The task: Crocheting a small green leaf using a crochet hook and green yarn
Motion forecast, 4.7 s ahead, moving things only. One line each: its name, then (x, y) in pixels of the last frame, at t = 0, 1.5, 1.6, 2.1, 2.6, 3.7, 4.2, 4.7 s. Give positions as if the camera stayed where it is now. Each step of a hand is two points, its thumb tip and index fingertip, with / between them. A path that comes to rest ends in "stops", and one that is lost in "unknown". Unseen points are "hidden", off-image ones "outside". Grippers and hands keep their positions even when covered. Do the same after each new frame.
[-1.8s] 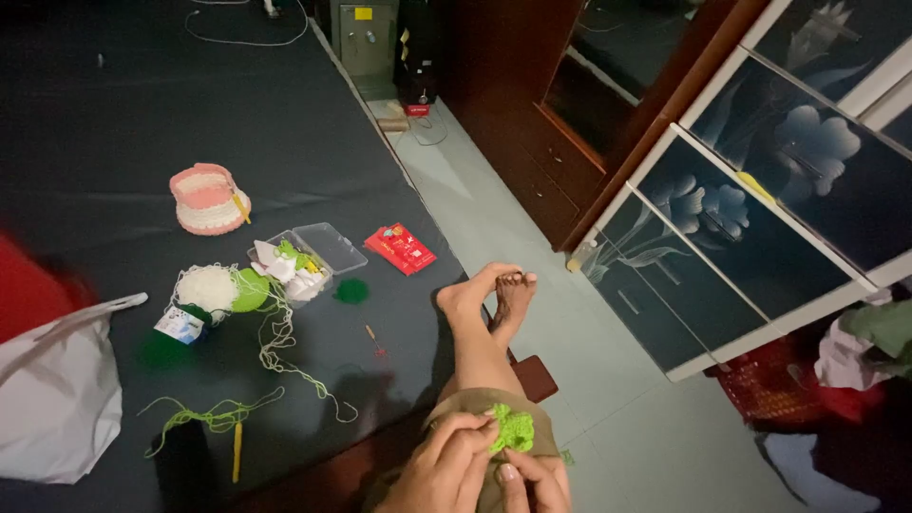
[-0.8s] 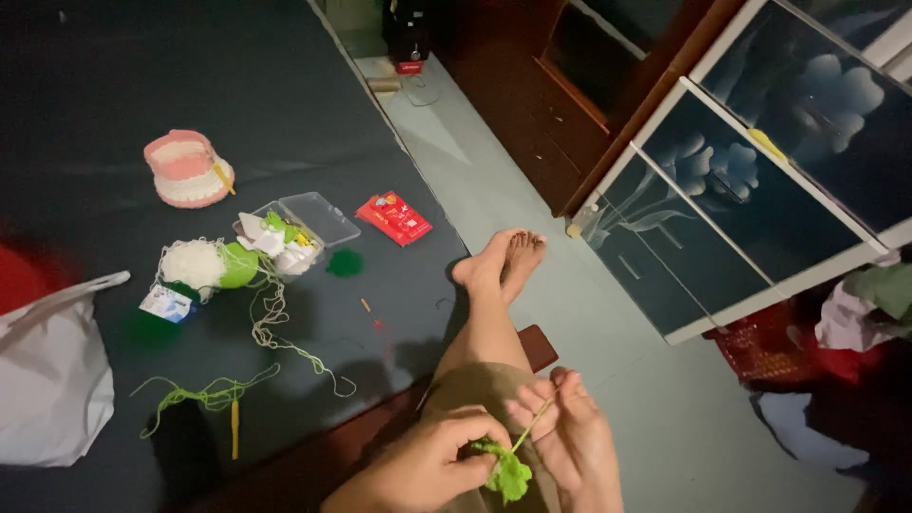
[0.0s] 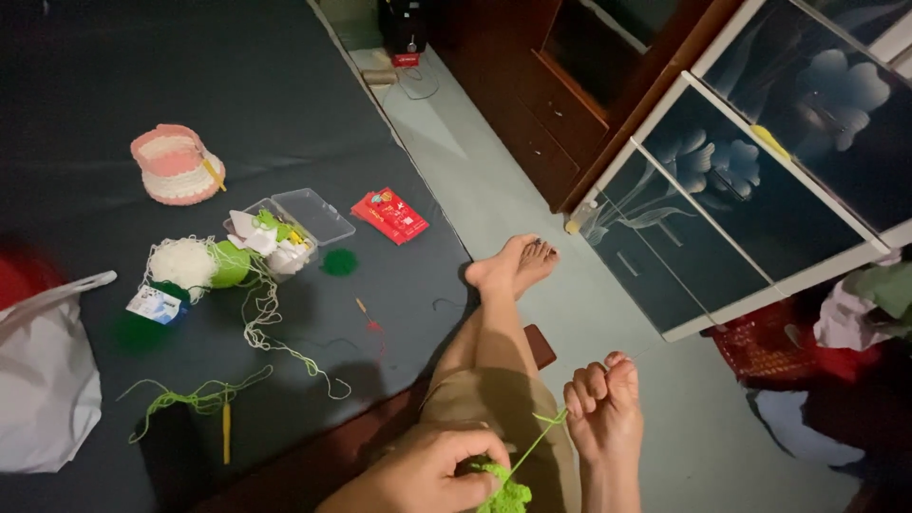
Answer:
green crocheted leaf with yarn tail: (503, 492) (503, 419) (503, 420) (508, 418) (502, 406) (503, 403) (498, 398) (499, 397)
left hand: (483, 484)/(496, 479) (487, 439)/(491, 419) (485, 437)/(491, 417) (485, 436)/(495, 419) (487, 440)/(498, 411) (494, 440)/(501, 417) (489, 437)/(500, 418) (486, 428)/(489, 423)
right hand: (627, 360)/(615, 364) (505, 458)/(508, 439) (506, 459)/(506, 437) (508, 460)/(509, 437) (508, 457)/(510, 436) (508, 445)/(510, 435) (552, 437)/(548, 411) (531, 438)/(545, 438)

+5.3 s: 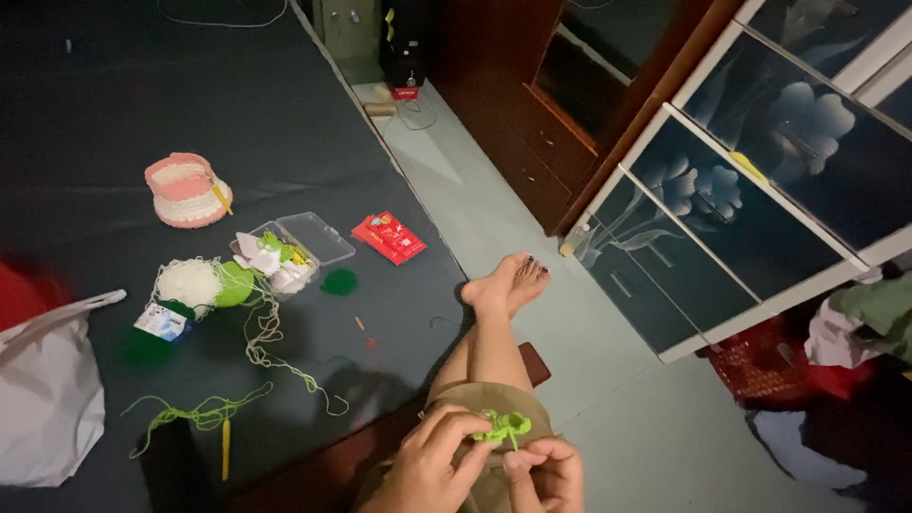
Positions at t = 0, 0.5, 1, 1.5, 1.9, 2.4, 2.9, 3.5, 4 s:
green crocheted leaf with yarn tail: (504, 426) (501, 429) (501, 416) (491, 406) (487, 400) (474, 385) (480, 393) (495, 430) (502, 468)
left hand: (489, 447)/(485, 429) (489, 448)/(494, 420) (491, 449)/(498, 434) (484, 447)/(493, 427) (482, 429)/(477, 425) (466, 412)/(465, 414) (469, 417)/(465, 408) (486, 447)/(492, 423) (480, 473)/(490, 453)
right hand: (513, 463)/(532, 453) (507, 467)/(521, 453) (501, 471)/(539, 449) (586, 476)/(593, 480) (530, 260)/(523, 266) (525, 258)/(523, 272) (523, 260)/(521, 271) (526, 260)/(520, 269) (575, 442)/(570, 438)

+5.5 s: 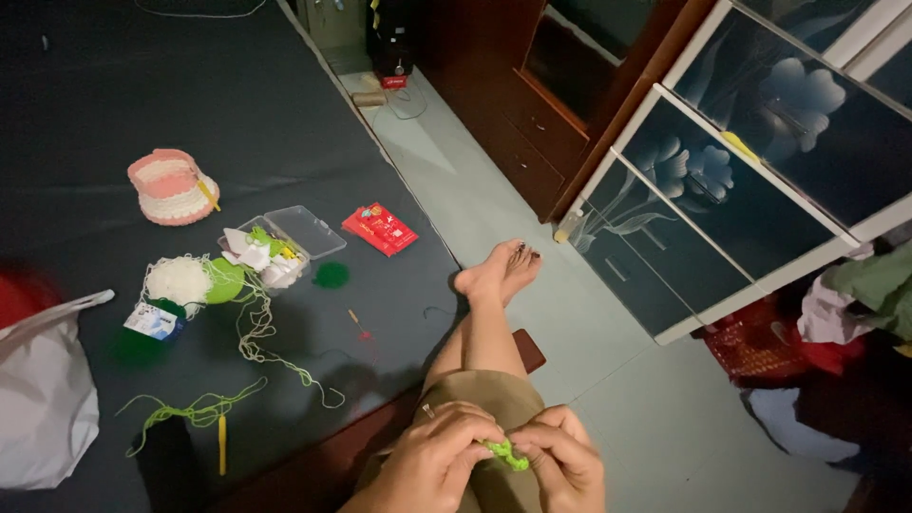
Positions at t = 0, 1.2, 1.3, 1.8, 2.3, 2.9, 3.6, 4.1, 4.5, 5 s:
green crocheted leaf with yarn tail: (506, 453) (478, 386) (476, 385) (485, 395) (490, 406) (494, 411) (497, 407) (507, 416) (499, 460) (502, 474)
thin metal yarn needle: hidden hidden hidden hidden (483, 446) hidden hidden (521, 435) (563, 402) (542, 424)
left hand: (482, 453)/(496, 442) (468, 417)/(472, 412) (466, 416)/(467, 414) (469, 413)/(463, 403) (464, 429)/(483, 401) (474, 433)/(490, 422) (481, 432)/(492, 420) (489, 441)/(498, 428) (478, 456)/(489, 427) (479, 473)/(487, 442)
right hand: (521, 445)/(511, 443) (515, 245)/(511, 255) (517, 246)/(513, 256) (512, 240)/(509, 249) (522, 279)/(517, 287) (490, 473)/(489, 453) (491, 467)/(489, 446) (515, 448)/(545, 423) (586, 390)/(571, 393) (693, 385)/(674, 388)

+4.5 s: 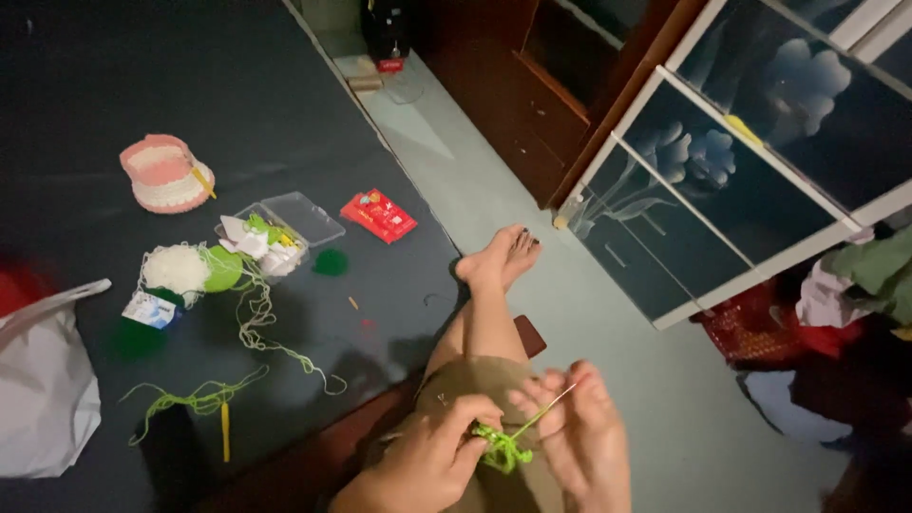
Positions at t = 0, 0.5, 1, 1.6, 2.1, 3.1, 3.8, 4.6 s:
green crocheted leaf with yarn tail: (502, 447) (505, 461) (505, 445) (504, 432) (507, 418) (514, 417) stops
thin metal yarn needle: (566, 390) (544, 412) (524, 433) (521, 449) (512, 439) hidden hidden hidden
right hand: (589, 378)/(574, 381) (696, 373)/(677, 376) (540, 444)/(532, 432) (530, 467)/(533, 471) (517, 467)/(517, 460) (511, 464)/(510, 444) stops

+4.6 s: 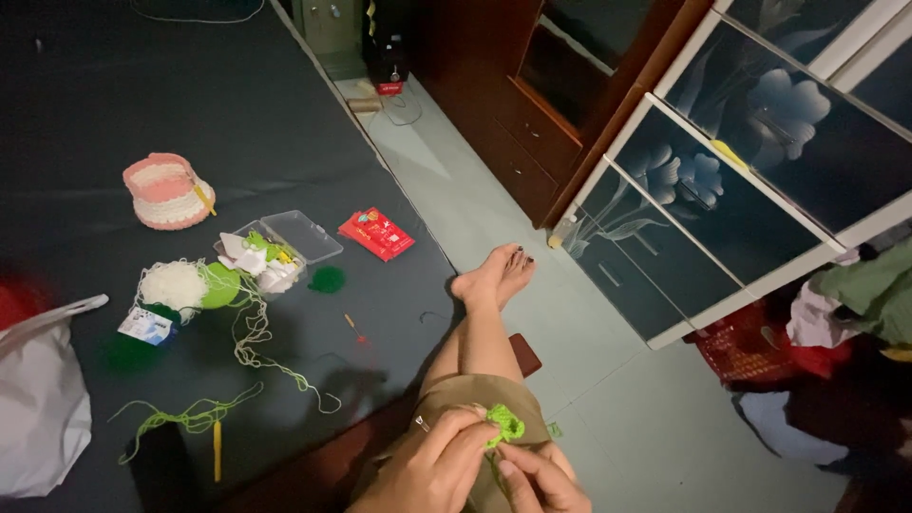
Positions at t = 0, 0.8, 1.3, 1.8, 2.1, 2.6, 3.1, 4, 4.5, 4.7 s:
green crocheted leaf with yarn tail: (504, 423) (505, 415) (506, 416) (497, 453) (489, 484) outside (474, 455) (466, 422) (450, 402) (460, 402)
left hand: (485, 450)/(496, 428) (487, 443)/(497, 422) (489, 446)/(496, 420) (482, 452)/(487, 428) (473, 483)/(494, 466) outside/(494, 509) (466, 434)/(479, 403) (464, 422)/(461, 366) (452, 408)/(455, 353) (460, 407)/(464, 363)
right hand: (502, 467)/(499, 450) (502, 457)/(500, 444) (504, 454)/(501, 442) (508, 434)/(506, 429) (606, 374)/(599, 376) (633, 345)/(617, 355) (513, 445)/(499, 447) (486, 450)/(486, 437) (512, 426)/(492, 432) (472, 450)/(470, 436)

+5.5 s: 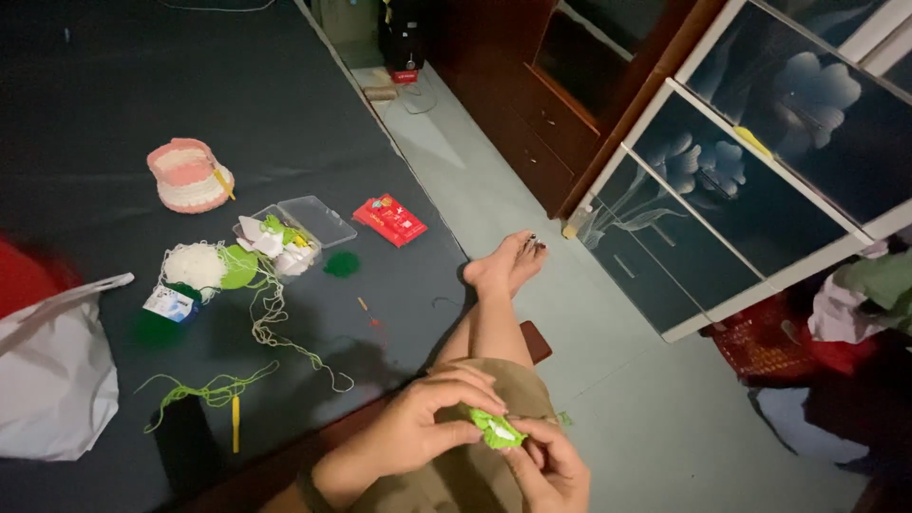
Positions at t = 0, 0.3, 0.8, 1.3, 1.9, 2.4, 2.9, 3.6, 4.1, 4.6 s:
green crocheted leaf with yarn tail: (496, 429) (505, 429) (489, 427) (492, 435) (490, 455) hidden hidden hidden hidden (475, 327)
small white stuffing scrap: hidden hidden hidden hidden hidden hidden hidden hidden (331, 252) (395, 355)
left hand: (481, 439)/(501, 412) (482, 449)/(479, 412) (470, 442)/(477, 429) (465, 451)/(486, 438) (458, 467)/(471, 458) (330, 316)/(335, 300) (318, 268)/(321, 263) (313, 253)/(310, 252) (327, 252)/(324, 243) (389, 362)/(393, 355)
right hand: (504, 452)/(508, 426) (510, 452)/(518, 427) (501, 451)/(508, 436) (500, 459)/(501, 446) (476, 459)/(477, 435) (509, 236)/(505, 241) (503, 226)/(503, 241) (484, 211)/(478, 230) (484, 219)/(481, 238) (444, 187)/(460, 180)

